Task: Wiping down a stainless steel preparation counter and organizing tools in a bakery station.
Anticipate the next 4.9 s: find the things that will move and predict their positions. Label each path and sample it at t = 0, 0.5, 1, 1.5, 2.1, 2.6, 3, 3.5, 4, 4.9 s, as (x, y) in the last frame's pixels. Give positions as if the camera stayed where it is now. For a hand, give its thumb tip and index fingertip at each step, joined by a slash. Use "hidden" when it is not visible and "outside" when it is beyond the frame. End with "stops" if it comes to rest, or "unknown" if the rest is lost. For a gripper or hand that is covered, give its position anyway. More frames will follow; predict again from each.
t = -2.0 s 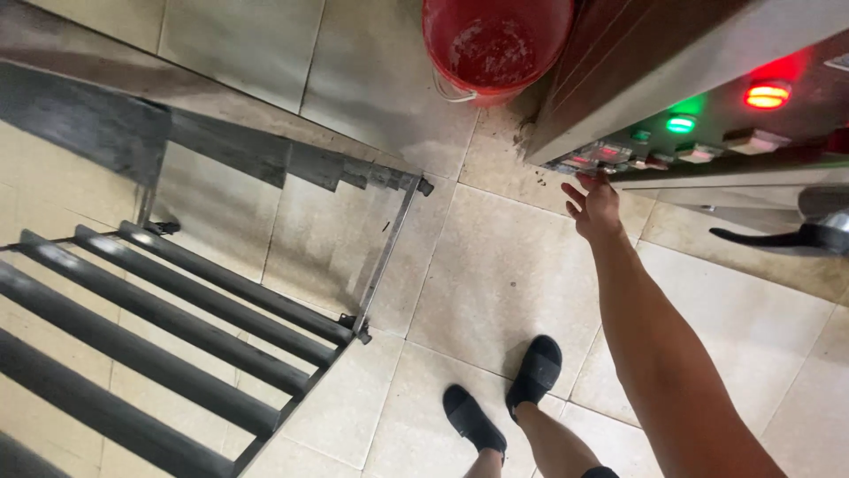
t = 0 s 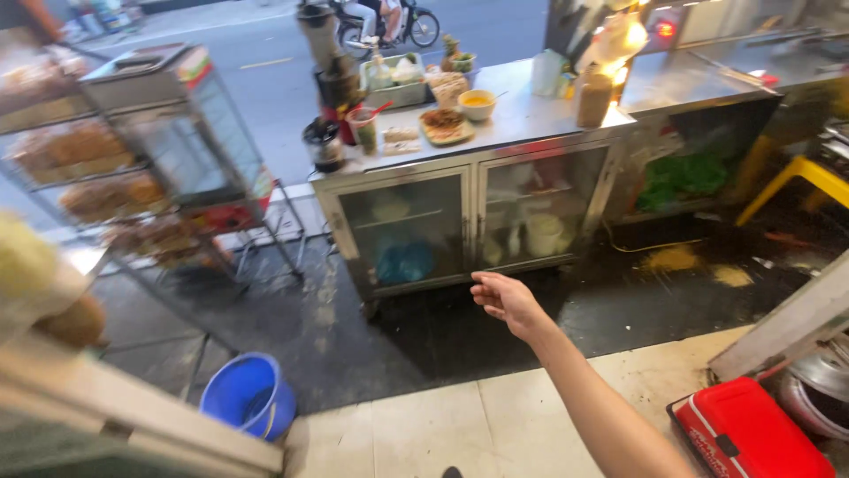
green-rimmed woven tray of shredded meat: (446, 126) (446, 126) (446, 126) (446, 126) (406, 124) (430, 108) (500, 125) (594, 162) (694, 159) (754, 126)
white bowl of orange sauce with spoon: (476, 104) (476, 104) (476, 104) (476, 104) (476, 104) (449, 116) (429, 124) (423, 127) (554, 137) (579, 101)
right hand: (490, 275)/(479, 273) (478, 177)/(472, 179) (442, 128)/(438, 132) (438, 127)/(438, 131) (422, 119)/(425, 124) (442, 98)/(444, 98) (492, 125)/(504, 123) (572, 176)/(584, 173) (700, 173)/(708, 169) (772, 133)/(777, 131)

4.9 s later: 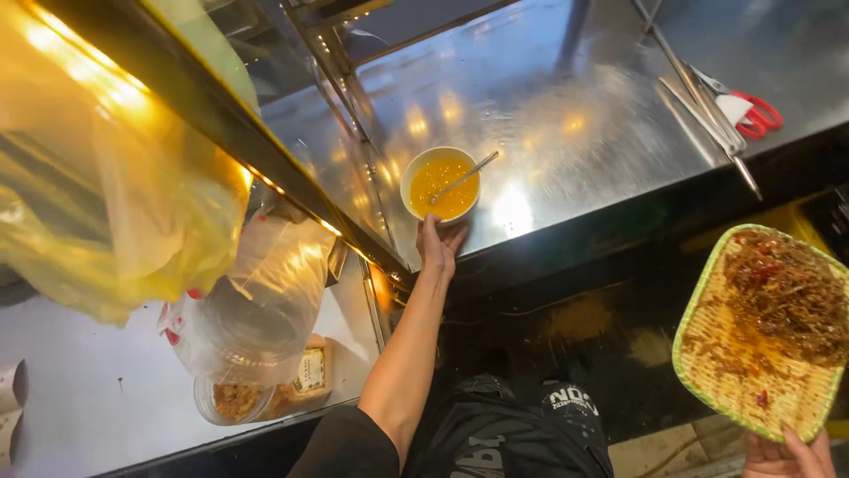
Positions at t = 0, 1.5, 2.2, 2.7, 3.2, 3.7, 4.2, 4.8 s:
green-rimmed woven tray of shredded meat: (767, 332) outside outside outside outside outside hidden hidden
white bowl of orange sauce with spoon: (440, 186) (464, 88) stops
bunch of red scissors, metal rod and tongs: (716, 113) (716, 113) (709, 94) (692, 108) (704, 152) (684, 232) (666, 398) outside
left hand: (435, 211)/(439, 212) (659, 110)/(639, 120) (804, 49)/(737, 44) (770, 60)/(727, 70) (800, 100)/(768, 96) (793, 193)/(764, 186) (810, 431)/(764, 421) outside
right hand: (787, 426)/(803, 398) outside outside outside (809, 61)/(781, 66) (799, 59)/(774, 66) (668, 104)/(648, 104) (530, 260)/(503, 263)

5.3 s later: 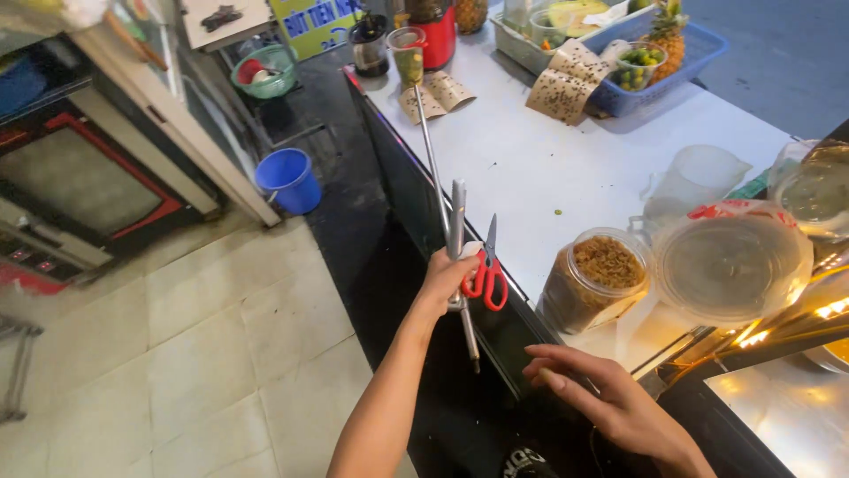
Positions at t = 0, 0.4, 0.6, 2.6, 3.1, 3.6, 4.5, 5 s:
bunch of red scissors, metal rod and tongs: (471, 266) (534, 219) (531, 209) hidden hidden (586, 242) (586, 242) hidden
dark checkered cloth: (222, 17) (222, 17) (222, 17) (222, 17) hidden hidden outside outside
left hand: (479, 257)/(479, 257) (538, 200)/(535, 204) (533, 187)/(526, 195) (234, 41)/(223, 41) unknown
right hand: (552, 379)/(531, 350) (493, 275)/(480, 264) (494, 224)/(486, 215) unknown

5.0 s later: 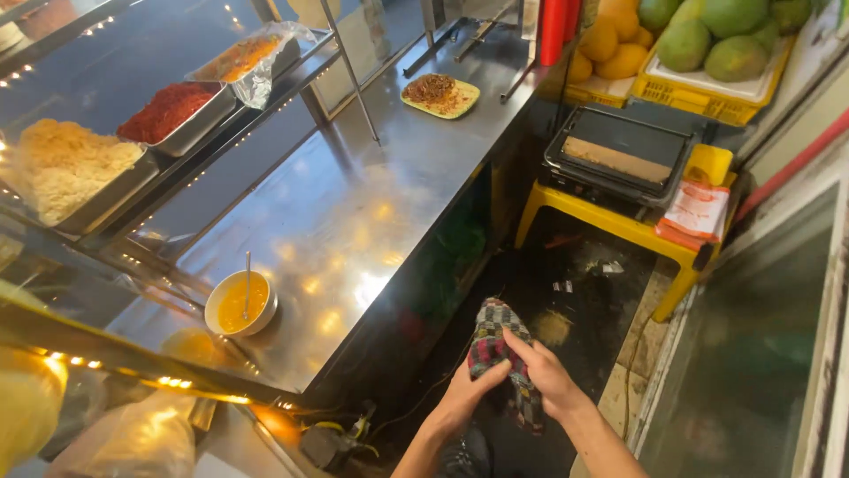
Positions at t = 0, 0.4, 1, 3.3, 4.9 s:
dark checkered cloth: (501, 356) (471, 215) (500, 53) (449, 59) hidden
left hand: (503, 362)/(497, 340) (451, 209)/(472, 210) (435, 127)/(433, 138) (388, 189)/(373, 188) (432, 141)/(412, 137)
right hand: (514, 333)/(498, 337) (478, 213)/(486, 188) (504, 68)/(511, 53) (444, 75)/(433, 68) unknown

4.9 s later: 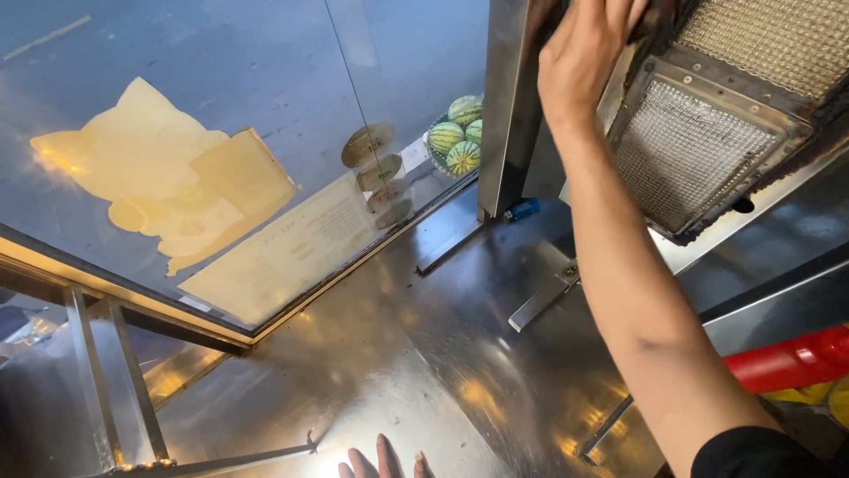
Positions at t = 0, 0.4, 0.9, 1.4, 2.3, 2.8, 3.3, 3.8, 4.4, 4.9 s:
dark checkered cloth: hidden (527, 201) (837, 151) outside (795, 243) (734, 254) (601, 375) (615, 167) (718, 250) (559, 316)
left hand: (414, 457)/(377, 442) (427, 443)/(386, 423) (438, 446)/(410, 429) (449, 443)/(408, 417) (450, 441)/(408, 417) (446, 435)/(408, 408) (451, 429)/(410, 404) stops

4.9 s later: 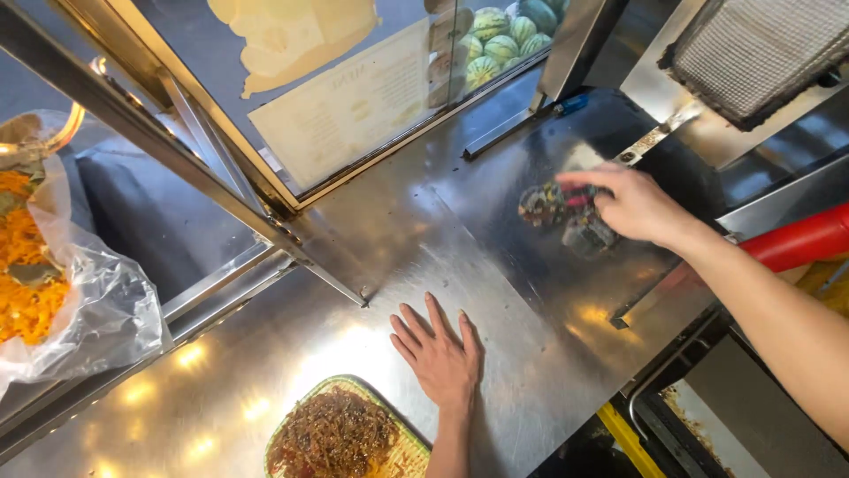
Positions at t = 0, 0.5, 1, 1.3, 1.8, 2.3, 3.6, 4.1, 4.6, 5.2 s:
dark checkered cloth: (568, 215) (590, 144) (447, 228) (490, 127) (365, 217) (364, 217) (580, 275) (495, 381) (688, 210) (549, 348)
left hand: (460, 317)/(421, 294) (465, 303)/(425, 281) (462, 300)/(423, 279) (464, 297)/(425, 276) (466, 292)/(427, 272) (464, 292)/(426, 273) outside outside outside outside
right hand: (605, 200)/(563, 182) (568, 136)/(585, 124) (441, 237)/(417, 212) (496, 105)/(487, 95) (352, 234)/(340, 226) (335, 223)/(327, 215) (592, 267)/(573, 244) (506, 379)/(487, 356) (667, 219)/(668, 191) (545, 365)/(541, 335)

